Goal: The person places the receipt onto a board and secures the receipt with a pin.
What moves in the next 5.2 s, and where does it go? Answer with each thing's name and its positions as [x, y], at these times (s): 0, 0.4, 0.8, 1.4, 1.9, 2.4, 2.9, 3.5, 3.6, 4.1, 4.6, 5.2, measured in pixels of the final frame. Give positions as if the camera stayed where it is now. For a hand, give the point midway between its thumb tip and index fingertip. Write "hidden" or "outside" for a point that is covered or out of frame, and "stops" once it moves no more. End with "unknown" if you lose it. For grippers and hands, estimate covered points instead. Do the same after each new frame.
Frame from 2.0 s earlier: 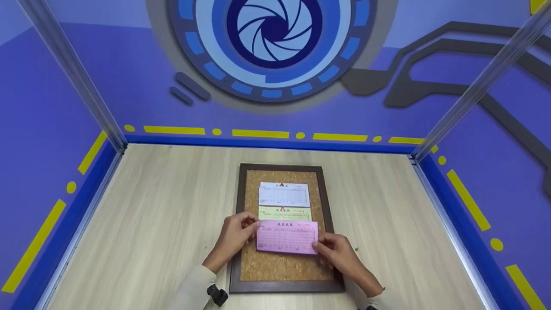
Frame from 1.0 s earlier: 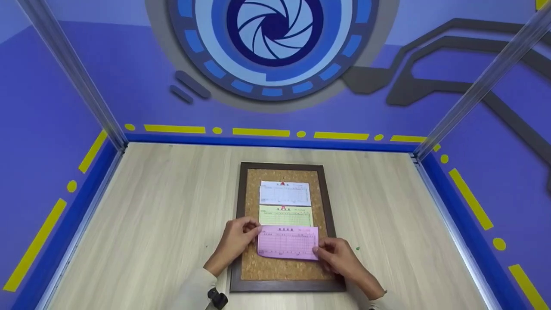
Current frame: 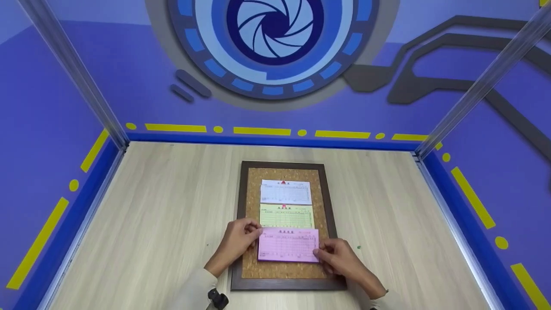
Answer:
right hand: [318, 258] [318, 258] [318, 259] [318, 260] [318, 260] [319, 259] [319, 260] [318, 258] [318, 258] [319, 259] [321, 250] [334, 239]

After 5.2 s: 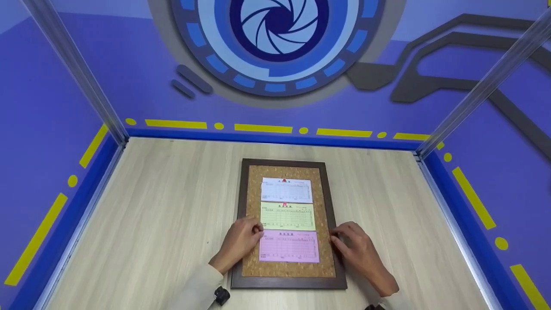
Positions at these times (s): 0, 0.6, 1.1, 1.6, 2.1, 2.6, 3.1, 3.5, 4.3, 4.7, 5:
left hand: [265, 235] [266, 236] [266, 242] [267, 244] stops
right hand: [334, 238] [347, 234] [353, 233] [356, 235] [358, 236] [359, 242] [360, 244] [361, 247] [361, 247] [360, 244] [357, 241]

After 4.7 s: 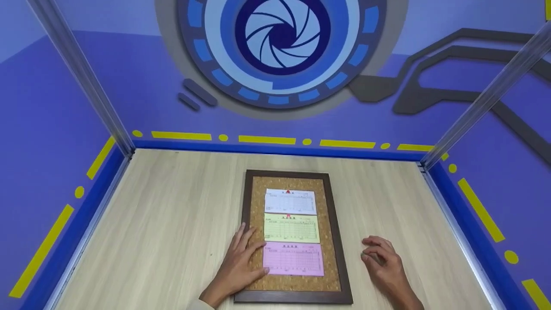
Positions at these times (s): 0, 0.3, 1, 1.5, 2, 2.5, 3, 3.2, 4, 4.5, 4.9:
green push pin: [363, 254] [359, 251] [349, 243] [337, 239] [325, 239] [314, 241] [309, 242] [306, 243] [296, 246] [292, 246] [291, 246]
right hand: [365, 257] [362, 254] [351, 247] [340, 243] [328, 242] [317, 244] [312, 246] [310, 247] [300, 251] [297, 251] [295, 249]

